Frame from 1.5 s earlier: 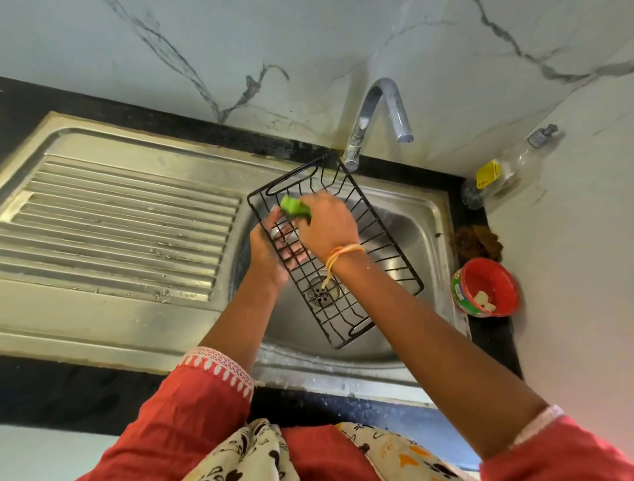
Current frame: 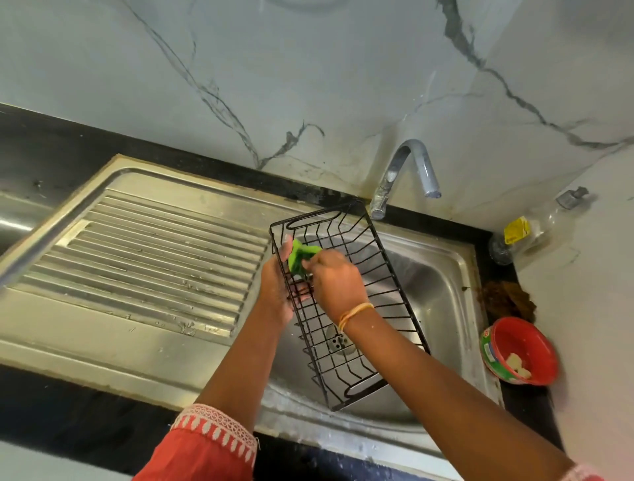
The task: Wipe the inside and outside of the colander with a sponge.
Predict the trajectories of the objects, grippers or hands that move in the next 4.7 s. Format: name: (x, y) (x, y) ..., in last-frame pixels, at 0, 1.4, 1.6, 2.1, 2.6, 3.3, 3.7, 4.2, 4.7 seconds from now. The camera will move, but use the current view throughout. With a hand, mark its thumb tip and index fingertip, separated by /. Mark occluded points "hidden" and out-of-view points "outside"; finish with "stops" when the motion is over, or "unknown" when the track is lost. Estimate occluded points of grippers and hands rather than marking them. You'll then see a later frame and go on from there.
green sponge: (300, 257) (334, 257) (300, 285) (307, 266) (303, 278) (332, 264) (333, 264) (308, 280) (343, 246)
left hand: (296, 239)/(317, 253) (306, 244)/(321, 255) (295, 247)/(312, 253) (296, 251)/(320, 260) (292, 249)/(316, 254) (287, 251)/(311, 256) (288, 250)/(313, 259) (295, 252)/(323, 265) (303, 250)/(328, 264)
right hand: (314, 274)/(311, 270) (344, 261)/(337, 252) (305, 303)/(296, 295) (318, 267)/(319, 259) (315, 289)/(311, 278) (340, 273)/(341, 258) (339, 274)/(342, 258) (322, 285)/(318, 278) (345, 262)/(349, 247)

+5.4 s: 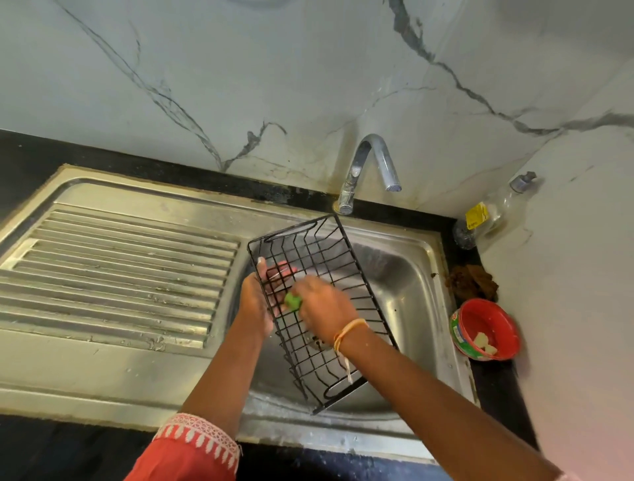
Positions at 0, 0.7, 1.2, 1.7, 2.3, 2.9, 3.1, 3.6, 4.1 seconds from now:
black wire basket colander: (321, 310) (337, 304) (339, 303) (320, 297) (324, 302) (333, 298) (336, 300) (321, 280) (317, 291)
green sponge: (292, 300) (297, 243) (301, 265) (317, 318) (315, 302) (312, 299) (284, 257) (335, 320) hidden
left hand: (264, 258)/(293, 269) (271, 251)/(300, 258) (270, 266)/(301, 269) (254, 266)/(287, 266) (273, 261)/(297, 267) (273, 252)/(310, 268) (266, 256)/(301, 265) (255, 253)/(300, 254) (251, 259)/(286, 270)
right hand: (307, 303)/(298, 288) (303, 260)/(297, 251) (311, 260)/(307, 258) (313, 291)/(310, 285) (313, 282)/(315, 273) (307, 280)/(304, 275) (283, 276)/(281, 269) (332, 295)/(330, 284) (327, 279)/(321, 270)

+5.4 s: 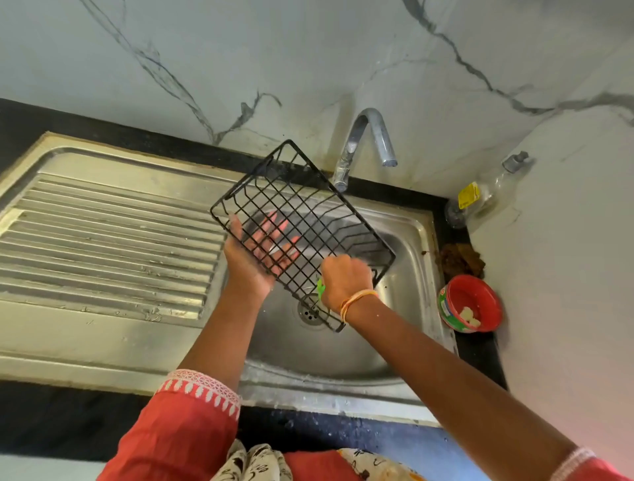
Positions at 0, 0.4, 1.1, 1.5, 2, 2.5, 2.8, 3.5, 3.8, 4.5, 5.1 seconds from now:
black wire basket colander: (302, 234) (302, 240) (317, 263) (313, 255) (350, 261) (350, 272) (358, 264) (373, 282) (376, 282) (373, 284) (371, 279)
green sponge: (321, 288) (298, 281) (297, 237) (308, 261) (353, 251) (394, 241) (420, 235) (461, 305) (466, 309) (466, 311) (460, 254)
left hand: (236, 210)/(279, 220) (236, 218)/(277, 223) (248, 229)/(286, 231) (254, 239)/(288, 237) (313, 266)/(311, 273) (312, 217)/(316, 223) (340, 219)/(329, 241) (363, 241)/(355, 271) (363, 242)/(355, 273) (358, 242)/(353, 273) (348, 237)/(344, 269)
right hand: (331, 284)/(329, 275) (303, 285)/(306, 277) (304, 256)/(304, 241) (308, 249)/(301, 260) (342, 225)/(361, 250) (358, 228)/(379, 260) (418, 225)/(415, 228) (465, 302)/(475, 299) (473, 307)/(471, 293) (473, 314)/(468, 306) (463, 262)/(459, 244)

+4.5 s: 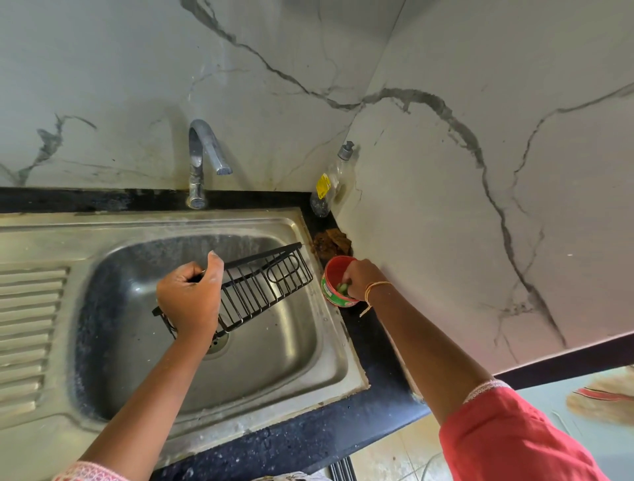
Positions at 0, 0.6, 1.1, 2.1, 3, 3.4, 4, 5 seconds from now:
black wire basket colander: (239, 293) (236, 288) (218, 281) (201, 276) (195, 276) (189, 270) (187, 264) (182, 267)
green sponge: (344, 287) (317, 239) (206, 249) (173, 250) (255, 221) (227, 255) (188, 256) (261, 221)
left hand: (213, 255)/(215, 288) (201, 253)/(204, 287) (175, 239)/(180, 275) (147, 249)/(152, 275) (141, 251)/(137, 273) (128, 252)/(125, 272) (121, 247)/(120, 267) (100, 248)/(91, 265)
right hand: (349, 288)/(345, 281) (320, 246)/(314, 231) (220, 253)/(201, 232) (195, 275)/(162, 257) (265, 232)/(255, 216) (254, 261)/(233, 246) (211, 249)/(206, 241) (272, 227)/(265, 211)

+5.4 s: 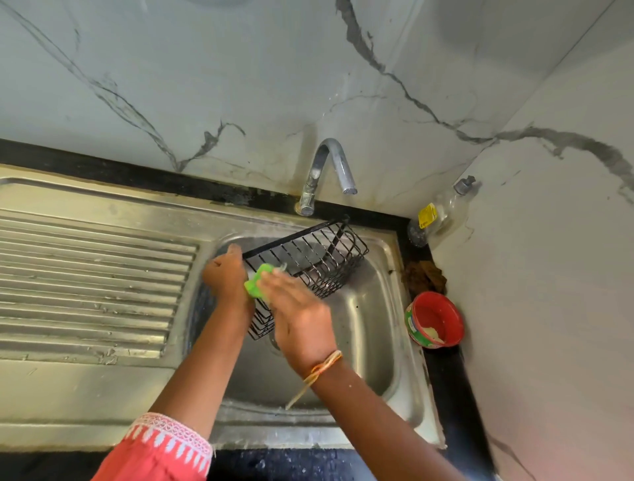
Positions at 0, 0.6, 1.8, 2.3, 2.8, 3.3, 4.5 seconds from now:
black wire basket colander: (300, 272) (302, 271) (312, 299) (300, 289) (288, 289) (295, 285) (293, 284)
green sponge: (259, 281) (296, 258) (307, 242) (314, 248) (280, 261) (298, 262) (332, 252)
left hand: (237, 250)/(239, 255) (241, 243)/(244, 248) (292, 224)/(300, 248) (282, 222)/(281, 253) (257, 239)/(263, 257) (260, 243)/(262, 258) (251, 239)/(252, 255)
right hand: (289, 295)/(263, 278) (304, 278)/(287, 260) (323, 251)/(313, 233) (328, 267)/(311, 244) (303, 282)/(279, 262) (326, 279)/(304, 254) (337, 271)/(332, 248)

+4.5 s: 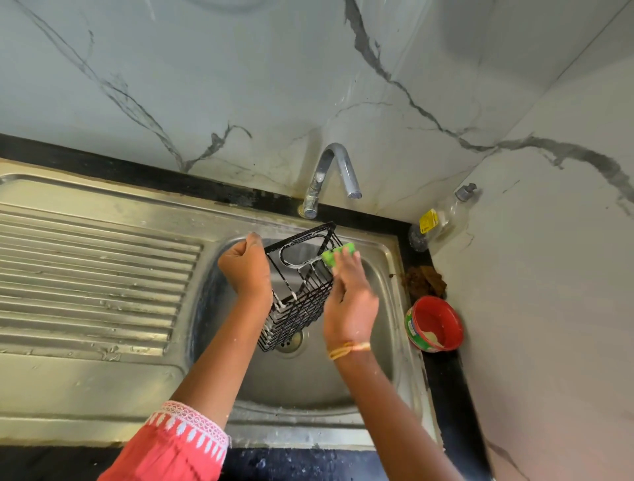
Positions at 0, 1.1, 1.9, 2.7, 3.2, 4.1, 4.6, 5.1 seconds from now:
black wire basket colander: (297, 286) (311, 302) (311, 286) (303, 276) (304, 268) (297, 278) (305, 272) (304, 274)
green sponge: (337, 255) (335, 240) (346, 248) (321, 246) (345, 226) (315, 240) (343, 241) (332, 246)
left hand: (256, 240)/(258, 256) (312, 238)/(307, 279) (278, 245)/(279, 269) (266, 245)/(274, 268) (260, 241)/(266, 263) (273, 220)/(262, 262) (263, 218)/(263, 262) (268, 222)/(263, 258)
right hand: (341, 274)/(336, 250) (340, 236)/(332, 233) (358, 261)/(343, 233) (322, 238)/(325, 233) (365, 211)/(359, 220) (337, 242)/(332, 228) (354, 252)/(340, 242) (347, 241)/(337, 234)

